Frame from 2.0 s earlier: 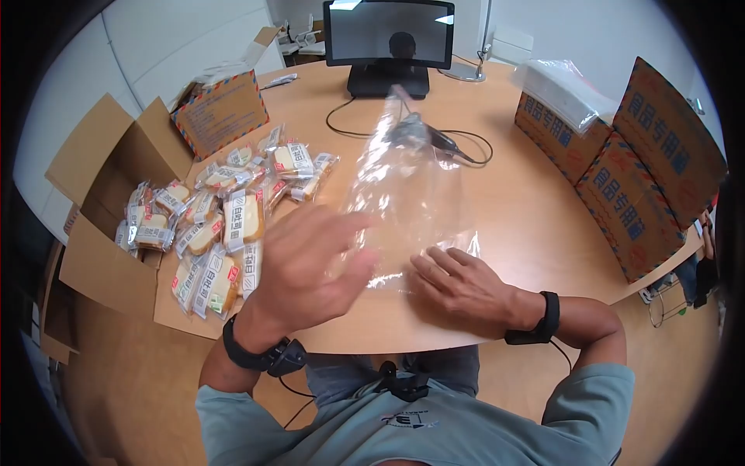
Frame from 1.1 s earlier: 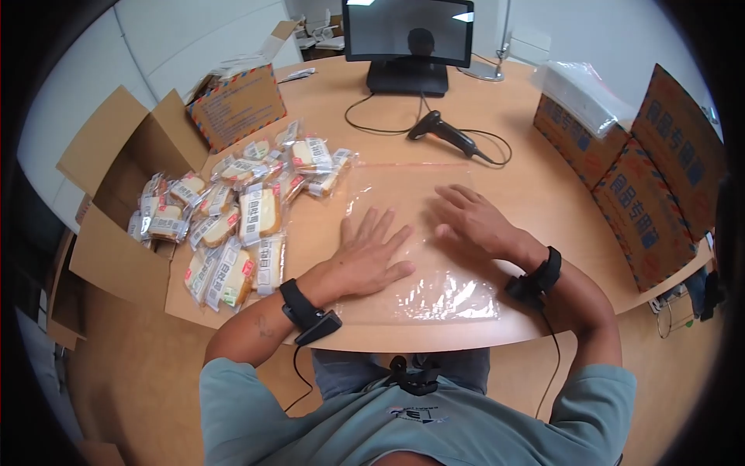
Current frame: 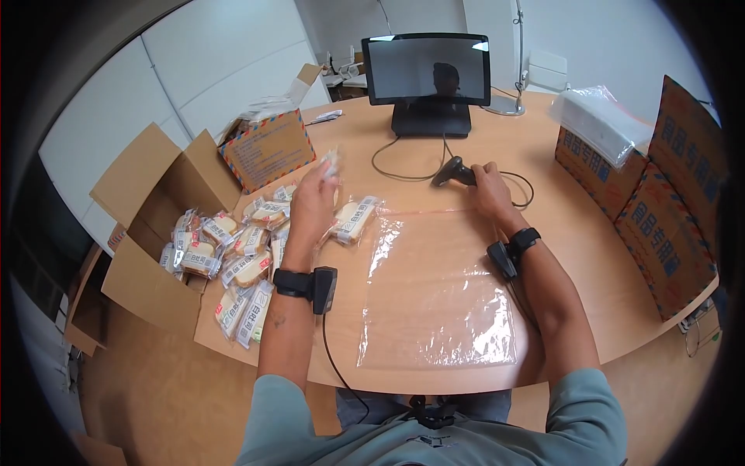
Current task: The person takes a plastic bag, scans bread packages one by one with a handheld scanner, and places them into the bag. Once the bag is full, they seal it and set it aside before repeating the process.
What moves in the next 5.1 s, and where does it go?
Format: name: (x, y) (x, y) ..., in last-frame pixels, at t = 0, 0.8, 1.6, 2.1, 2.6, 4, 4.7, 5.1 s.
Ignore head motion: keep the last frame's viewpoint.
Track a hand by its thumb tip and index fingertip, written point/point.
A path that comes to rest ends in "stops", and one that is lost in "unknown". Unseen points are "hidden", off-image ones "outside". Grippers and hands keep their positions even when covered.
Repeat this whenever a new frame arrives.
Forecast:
large clear plastic zip bag: (438, 289) (438, 289) (438, 289) (438, 289) (438, 289) (443, 293) (452, 288) (462, 298)
black handheld barcode scanner: (461, 174) (457, 158) (453, 164) (470, 174) hidden hidden hidden hidden
wrapped bread slice: (329, 169) (389, 174) (398, 175) (406, 163) (443, 194) (441, 172) (437, 165) (444, 198)
left hand: (336, 181)/(331, 167) (388, 192)/(386, 180) (398, 193)/(396, 181) (395, 203)/(392, 178) (416, 227)/(432, 201) (394, 229)/(390, 224) (409, 219)/(404, 218) (406, 222)/(401, 222)
right hand: (473, 188)/(474, 169) (453, 174)/(475, 167) (455, 180)/(474, 173) (475, 185)/(485, 178) (460, 145)/(450, 159) (466, 158)/(459, 158) (460, 153)/(454, 148) (464, 177)/(459, 176)

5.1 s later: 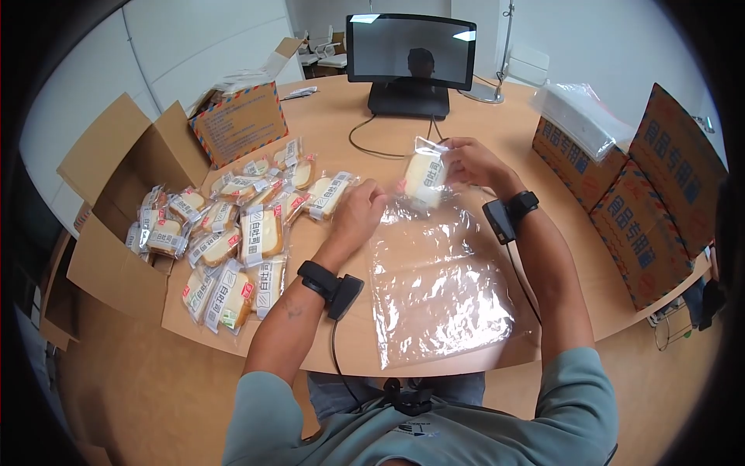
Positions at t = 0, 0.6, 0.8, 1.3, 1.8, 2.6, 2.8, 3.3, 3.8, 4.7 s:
large clear plastic zip bag: (440, 277) (438, 278) (432, 278) (426, 280) (415, 278) (427, 273) stops
black handheld barcode scanner: hidden (445, 152) (445, 152) (445, 152) (445, 152) (454, 152) (462, 136) (444, 133) (442, 136) (454, 153)
wrapped bread slice: (425, 175) (409, 225) (406, 232) (387, 259) stops
wrapped bread slice: (329, 195) (329, 195) (329, 195) (329, 195) (329, 195) (345, 148) (364, 158) (387, 171) (390, 171) (389, 144)
left hand: (384, 198)/(377, 198) (383, 193)/(378, 195) (381, 192)/(376, 194) (379, 193)/(374, 192) (374, 189)/(370, 186) (339, 156)/(343, 160) (344, 153)/(356, 144) (384, 170)/(383, 156) (386, 168)/(386, 156) (387, 175)/(389, 140)
right hand: (444, 156)/(438, 155) (419, 186)/(414, 194) (420, 197)/(416, 203) (398, 176)/(402, 200) (403, 199)/(396, 201) (461, 170)/(465, 158) (466, 153)/(477, 150) (441, 153)/(459, 141) (441, 155)/(454, 143) (459, 144)/(469, 136)

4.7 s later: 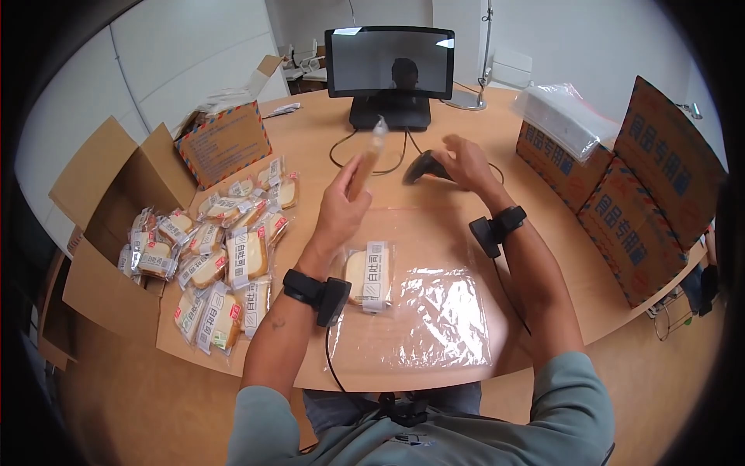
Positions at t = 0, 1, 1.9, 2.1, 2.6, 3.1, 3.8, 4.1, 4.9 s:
black handheld barcode scanner: (432, 165) (427, 169) (427, 169) (427, 169) (427, 169) (427, 169) (427, 169) (439, 170) (433, 136)
wrapped bread slice: (365, 162) (403, 169) (433, 219) (432, 234) (442, 279) stops
wrapped bread slice: (247, 257) (247, 257) (247, 257) (247, 257) (247, 257) (247, 257) (247, 257) (245, 255) (345, 185)
left hand: (365, 193)/(366, 157) (376, 218)/(382, 203) (378, 216)/(377, 208) (380, 217)/(377, 206) (384, 221)/(376, 203) (383, 224)/(373, 205) (298, 222)/(279, 200) (274, 247)/(258, 227) (305, 167)/(341, 160)
right hand: (438, 156)/(448, 147) (413, 137)/(411, 141) (430, 187)/(427, 192) (424, 197)/(421, 200) (406, 209)/(422, 222) (424, 231)/(421, 231) (441, 173)/(439, 161) (443, 180)/(449, 163) (419, 162)/(433, 142)

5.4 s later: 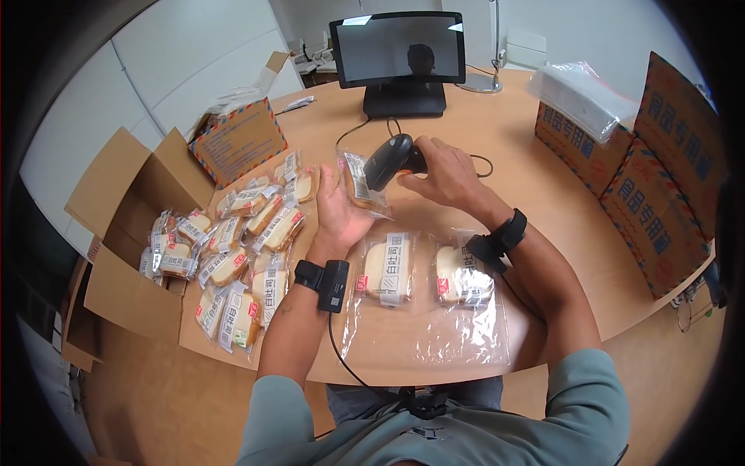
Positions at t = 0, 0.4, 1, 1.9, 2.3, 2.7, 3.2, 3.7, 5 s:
black handheld barcode scanner: (398, 157) (421, 148) (442, 159) hidden hidden hidden hidden hidden (449, 161)
wrapped bread slice: (363, 183) (353, 180) (353, 164) (403, 160) (407, 157) (410, 181) (397, 204) (397, 209) (377, 244)
left hand: (322, 164)/(363, 155) (319, 169)/(352, 157) (363, 183)/(354, 143) (377, 207)/(383, 197) (380, 215)/(378, 214) (382, 205)/(382, 202) (378, 203)/(382, 197) (373, 200)/(376, 198) (374, 201)/(373, 192)
right hand: (409, 177)/(419, 154) (434, 164)/(442, 150) (451, 148)/(462, 132) (430, 137)/(426, 130) (433, 137)/(427, 130) (427, 152)/(425, 156) (417, 175)/(409, 179) (417, 181)/(411, 184) (400, 199)/(388, 191)

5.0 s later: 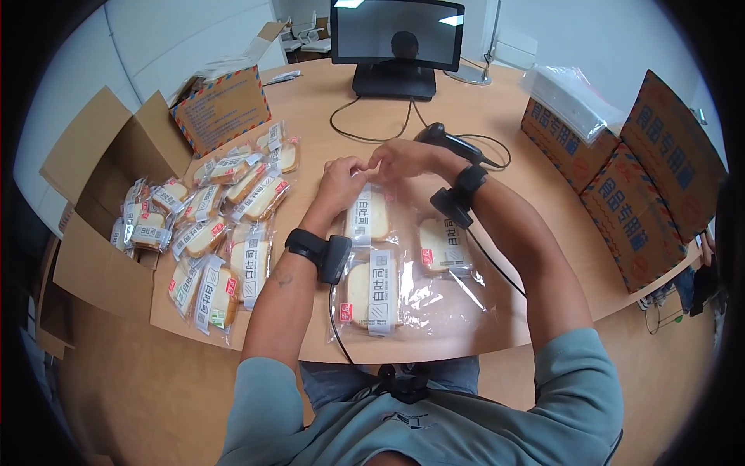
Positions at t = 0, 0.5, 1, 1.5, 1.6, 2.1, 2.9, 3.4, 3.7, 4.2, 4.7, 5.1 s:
black handheld barcode scanner: (447, 141) (447, 141) (436, 140) (444, 110) (447, 110) (415, 124) (424, 118) (455, 134) (468, 135) stops
wrapped bread slice: (214, 297) (218, 293) (222, 288) (285, 197) (324, 165) (367, 155) (361, 148) (372, 148) (390, 147) (422, 116) (398, 130) (419, 149)
left hand: (362, 174)/(361, 166) (253, 210)/(241, 190) (241, 304)/(216, 263) (253, 175)/(274, 153) (300, 139)/(330, 128) (349, 132)/(368, 131) (339, 131)/(364, 123) (347, 121)/(377, 121) (402, 132)/(370, 106) (381, 175)/(376, 175) stops
right hand: (389, 174)/(377, 166) (453, 134)/(454, 118) (451, 150)/(453, 134) (452, 122)/(456, 108) (448, 122)/(452, 113) (416, 146)/(429, 121) (429, 134)/(440, 120) (458, 143)/(473, 131) (420, 99)/(416, 105) (445, 100)/(446, 101) (415, 114)/(417, 115) (433, 129)/(432, 128)

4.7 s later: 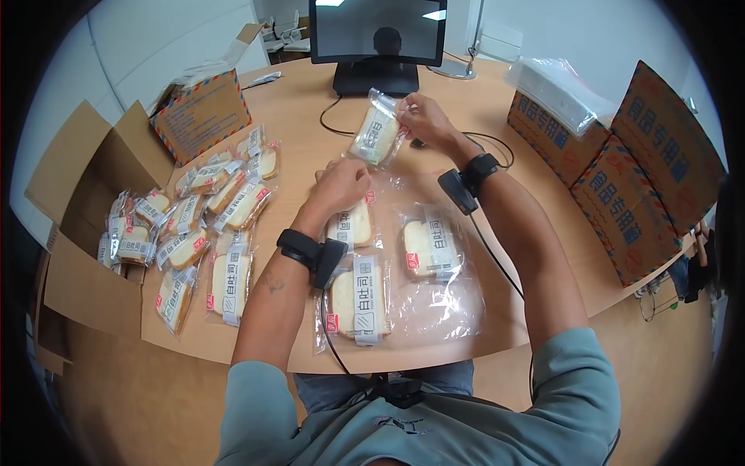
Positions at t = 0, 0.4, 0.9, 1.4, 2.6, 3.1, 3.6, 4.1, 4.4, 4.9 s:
wrapped bread slice: (378, 130) (401, 149) (414, 167) (414, 191) (414, 211) stops
left hand: (365, 179)/(361, 180) (364, 177)/(360, 177) (363, 177)/(358, 178) (363, 179)/(357, 180) (362, 179)/(357, 181) (361, 178)/(357, 181) (321, 172)/(315, 175) (324, 170)/(326, 166) (325, 172)/(325, 167) (329, 162)/(329, 158)
right hand: (396, 113)/(399, 113) (415, 127)/(414, 126) (421, 140)/(418, 142) (413, 160)/(416, 167) (402, 174)/(404, 177) (405, 172)/(403, 170) (434, 166)/(438, 164) (440, 168)/(443, 177) (437, 159)/(435, 167) (438, 157)/(432, 163)

